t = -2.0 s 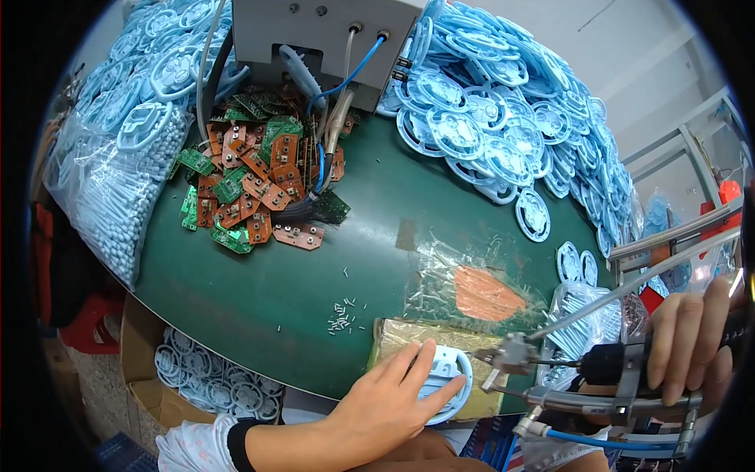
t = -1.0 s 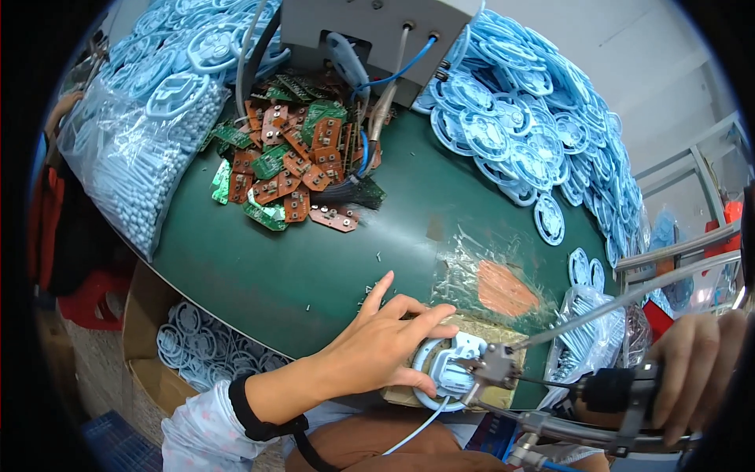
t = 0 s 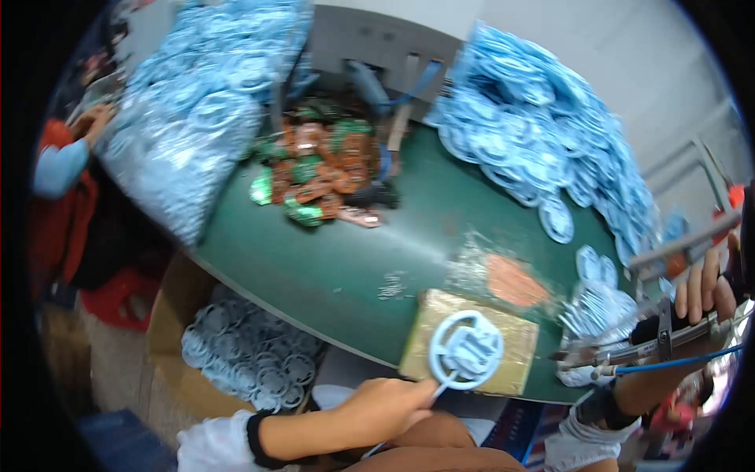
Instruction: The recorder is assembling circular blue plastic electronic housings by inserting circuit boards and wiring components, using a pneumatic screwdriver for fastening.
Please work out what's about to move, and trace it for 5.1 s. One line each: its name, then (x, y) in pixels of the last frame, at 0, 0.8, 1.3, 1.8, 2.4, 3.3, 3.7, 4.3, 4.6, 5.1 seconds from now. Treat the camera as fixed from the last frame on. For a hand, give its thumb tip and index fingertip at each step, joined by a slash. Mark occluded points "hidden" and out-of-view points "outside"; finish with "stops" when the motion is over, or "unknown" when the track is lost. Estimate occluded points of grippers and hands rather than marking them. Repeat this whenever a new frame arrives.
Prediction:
black pneumatic screwdriver: (663, 327) (669, 304) (707, 199) (695, 173) (695, 173) (695, 173) hidden hidden hidden hidden
heap of round blue plastic housings: (537, 136) (537, 136) (537, 136) (537, 136) (537, 136) (537, 136) (537, 136) (579, 137) (567, 142) (587, 149)
left hand: (427, 413)/(422, 397) (223, 334)/(211, 312) (258, 355)/(250, 335) (308, 352)/(306, 335) (413, 354)/(418, 341) (497, 363)/(509, 297) (496, 372)/(506, 303) (483, 375)/(488, 313) (485, 373)/(495, 307) (492, 370)/(491, 312)
right hand: (713, 282)/(714, 227) (701, 268)/(699, 221) (705, 211)/(688, 192) (639, 317)/(632, 306) (564, 365)/(565, 359) (617, 227)/(614, 219) (640, 205)/(643, 214) (627, 192)/(629, 201) (597, 199)/(606, 195) (635, 197)/(634, 200)

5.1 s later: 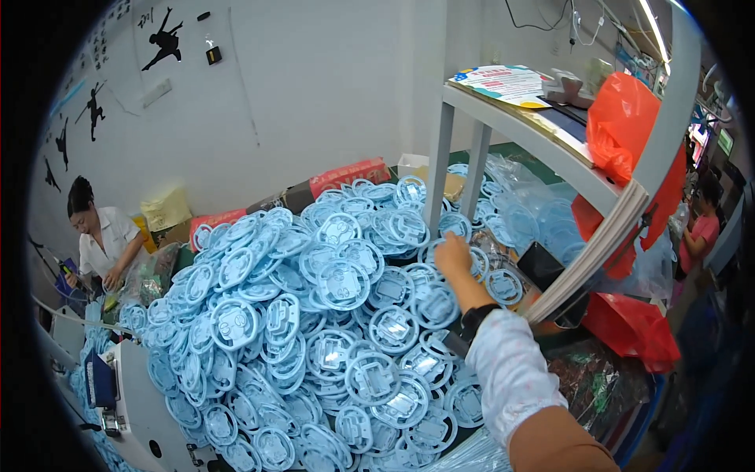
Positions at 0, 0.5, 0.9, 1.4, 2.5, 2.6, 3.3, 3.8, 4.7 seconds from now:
right hand: (438, 243)/(443, 239) (413, 281)/(424, 270) (378, 343)/(387, 326) (458, 231)/(475, 218) (452, 256)/(444, 266) (454, 250)/(450, 258) (459, 233)/(475, 230) (470, 296)/(485, 290) (403, 335)/(415, 329)

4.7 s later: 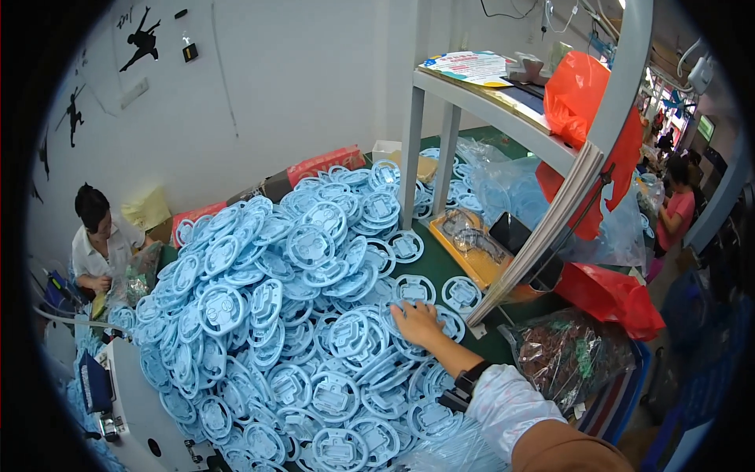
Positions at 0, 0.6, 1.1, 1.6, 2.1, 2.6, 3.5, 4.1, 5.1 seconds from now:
heap of round blue plastic housings: (301, 319) (297, 328) (257, 332) stops
right hand: (393, 311)/(403, 306) (421, 316)/(430, 308) (434, 407)/(427, 390) (444, 464)/(429, 459) outside outside unknown

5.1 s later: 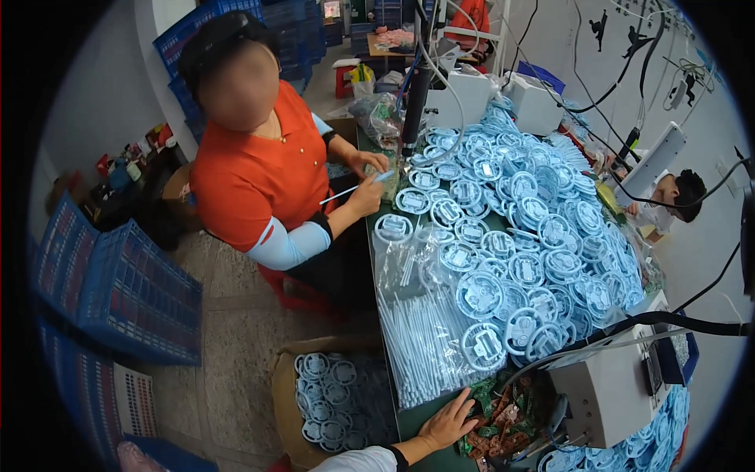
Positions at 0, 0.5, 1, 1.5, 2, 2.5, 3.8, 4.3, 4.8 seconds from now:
left hand: (476, 421)/(473, 401) (477, 422)/(473, 404) (475, 420)/(472, 400) (477, 413)/(472, 391) (471, 413)/(467, 391) (471, 414)/(468, 391) (443, 415)/(442, 389) (447, 412)/(447, 388) (439, 417)/(445, 393)
right hand: outside outside/(525, 471) outside/(524, 471) outside outside outside (694, 374)/(691, 373) (694, 385)/(691, 386) (688, 395)/(685, 396)

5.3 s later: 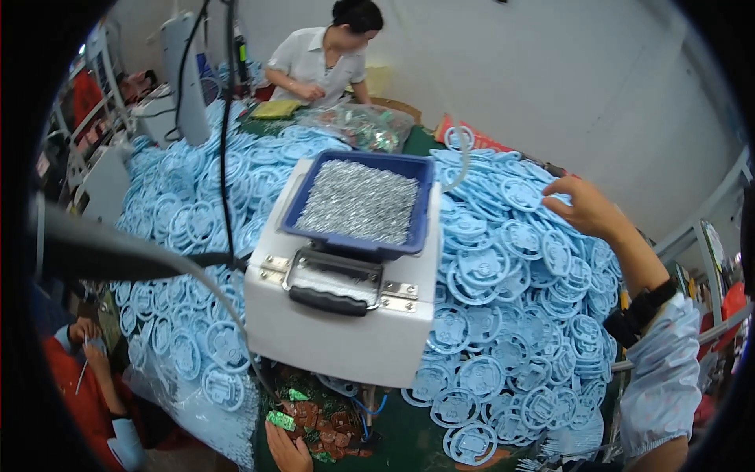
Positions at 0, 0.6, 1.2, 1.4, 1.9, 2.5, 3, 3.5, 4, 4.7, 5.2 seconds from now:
heap of round blue plastic housings: (519, 295) (519, 295) (487, 205) (503, 202) (504, 211) (511, 204) (506, 196) (479, 232) (494, 257) (501, 244) (504, 231)
left hand: (299, 441)/(276, 426) (292, 452)/(268, 440) (298, 458)/(287, 444) (291, 466)/(272, 455) (294, 457)/(271, 444) (291, 463)/(270, 452) (289, 458)/(268, 447) (291, 456)/(268, 445) stops
right hand: (544, 201)/(544, 196) (462, 153)/(464, 147) (381, 181)/(387, 181) (384, 185)/(387, 182) (379, 191)/(380, 189) (389, 187)/(389, 184) (384, 187)/(387, 183) (396, 198)/(398, 193) (423, 235)/(420, 219) (420, 251)/(424, 251) (371, 205)/(375, 197)

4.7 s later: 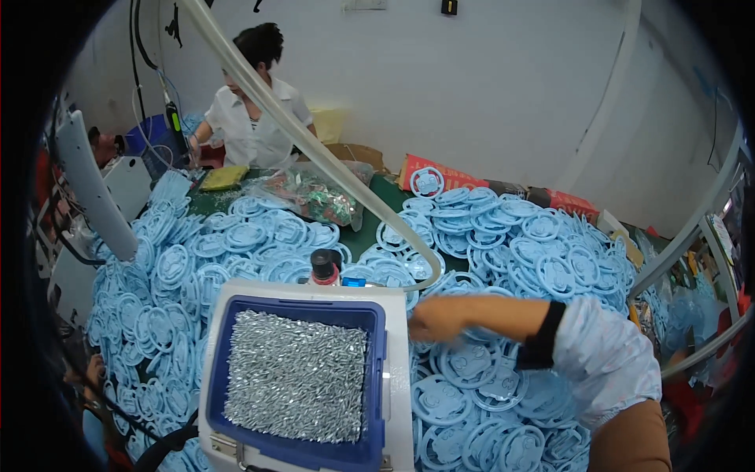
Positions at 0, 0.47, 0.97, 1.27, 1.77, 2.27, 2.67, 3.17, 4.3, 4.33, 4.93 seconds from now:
heap of round blue plastic housings: (507, 307) (511, 293) (498, 306) (510, 258) (507, 293) (532, 257) (529, 262) (508, 322) (547, 369) (548, 371) (552, 392)
right hand: (413, 335)/(418, 329) (349, 282)/(355, 264) (412, 307)/(407, 270) (421, 304)/(411, 278) (356, 286)/(369, 250) (400, 297)/(389, 264) (385, 286)/(394, 261) (426, 311)/(420, 275) outside outside (632, 288)/(632, 271)

